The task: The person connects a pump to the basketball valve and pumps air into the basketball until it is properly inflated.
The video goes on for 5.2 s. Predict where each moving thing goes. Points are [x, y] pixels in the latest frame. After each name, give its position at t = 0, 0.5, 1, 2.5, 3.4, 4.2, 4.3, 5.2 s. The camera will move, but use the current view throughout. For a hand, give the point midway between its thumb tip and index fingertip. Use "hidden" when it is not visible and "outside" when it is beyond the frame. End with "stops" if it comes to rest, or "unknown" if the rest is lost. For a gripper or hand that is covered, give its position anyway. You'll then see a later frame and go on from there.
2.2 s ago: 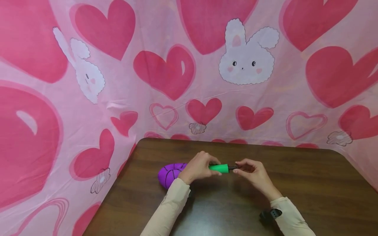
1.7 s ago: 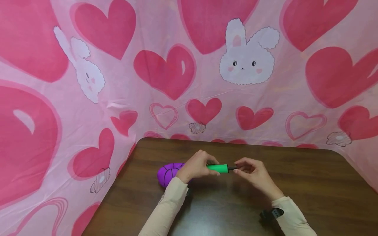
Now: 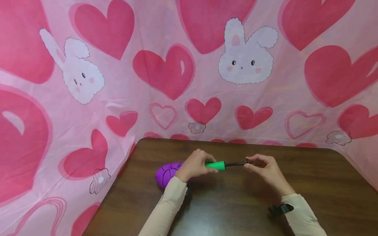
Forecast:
right hand: [247, 165] [236, 170] [234, 170] [258, 160] [242, 167] [235, 169] [235, 169] [256, 161]

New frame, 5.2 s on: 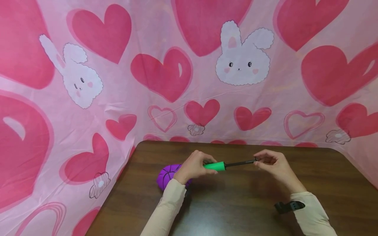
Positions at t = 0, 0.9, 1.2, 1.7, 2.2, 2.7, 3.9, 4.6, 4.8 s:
right hand: [255, 162] [249, 165] [241, 168] [234, 171] [234, 171] [243, 168] [248, 165] [234, 171] [234, 172]

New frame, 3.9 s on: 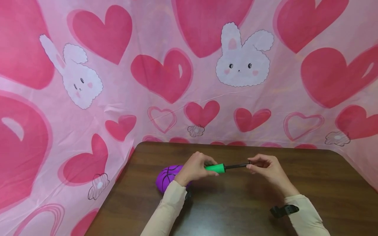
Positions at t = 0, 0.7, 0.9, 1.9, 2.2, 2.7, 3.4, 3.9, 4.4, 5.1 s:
right hand: [248, 166] [234, 173] [234, 173] [244, 168] [253, 163] [253, 162] [239, 170] [233, 173] [234, 174] [254, 165]

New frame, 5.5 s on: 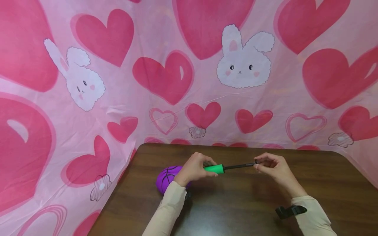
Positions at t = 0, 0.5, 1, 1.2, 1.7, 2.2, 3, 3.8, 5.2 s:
right hand: [256, 166] [248, 168] [236, 174] [235, 175] [235, 174] [237, 174] [258, 163] [251, 166] [234, 174]

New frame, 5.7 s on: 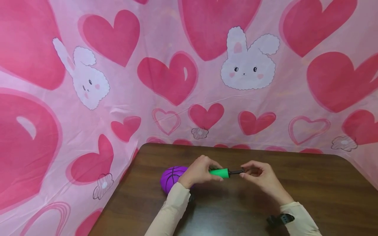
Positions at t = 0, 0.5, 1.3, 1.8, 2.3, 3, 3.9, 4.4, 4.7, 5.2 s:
right hand: [242, 173] [259, 166] [253, 168] [240, 175] [236, 177] [243, 173] [258, 166] [252, 168] [244, 171] [237, 176]

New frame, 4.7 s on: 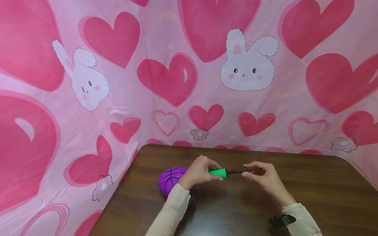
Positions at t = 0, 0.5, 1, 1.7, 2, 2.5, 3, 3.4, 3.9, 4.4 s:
right hand: [245, 172] [237, 177] [237, 177] [241, 174] [254, 169] [258, 168] [251, 169] [241, 175] [236, 177] [236, 177]

